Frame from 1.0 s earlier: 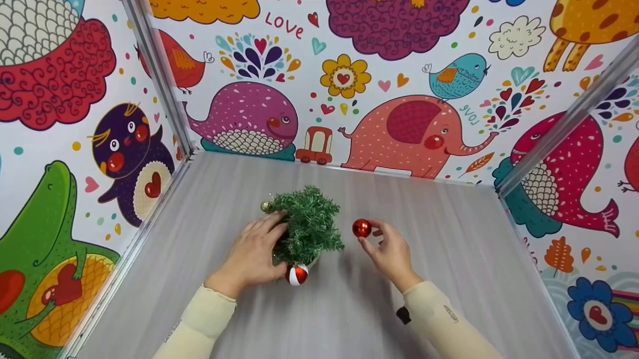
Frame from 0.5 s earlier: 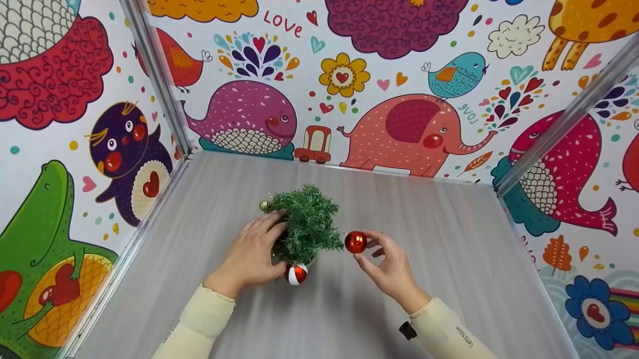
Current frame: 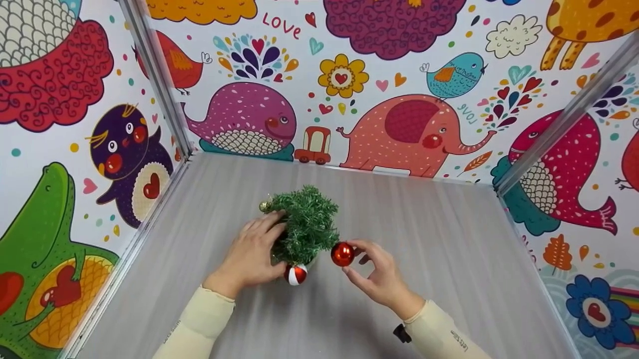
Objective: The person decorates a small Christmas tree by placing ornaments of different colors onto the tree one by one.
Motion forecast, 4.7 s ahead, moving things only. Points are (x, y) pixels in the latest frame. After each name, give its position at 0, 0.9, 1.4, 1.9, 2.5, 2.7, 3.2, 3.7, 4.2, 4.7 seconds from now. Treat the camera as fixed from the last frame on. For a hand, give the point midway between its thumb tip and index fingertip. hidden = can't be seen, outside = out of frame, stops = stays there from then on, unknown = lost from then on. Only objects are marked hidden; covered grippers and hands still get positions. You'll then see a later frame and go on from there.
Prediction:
shiny red ball ornament: (342, 253) (331, 264) (330, 266) (330, 267) (332, 267) (332, 266) (323, 262) (323, 268) (318, 268) (317, 264)
left hand: (285, 247) (286, 245) (305, 251) (314, 258) (312, 257) (315, 256) (321, 253) (319, 257) (309, 261) (309, 255)
right hand: (345, 260) (335, 269) (335, 271) (334, 272) (336, 271) (336, 270) (335, 264) (327, 261) (324, 259) (322, 252)

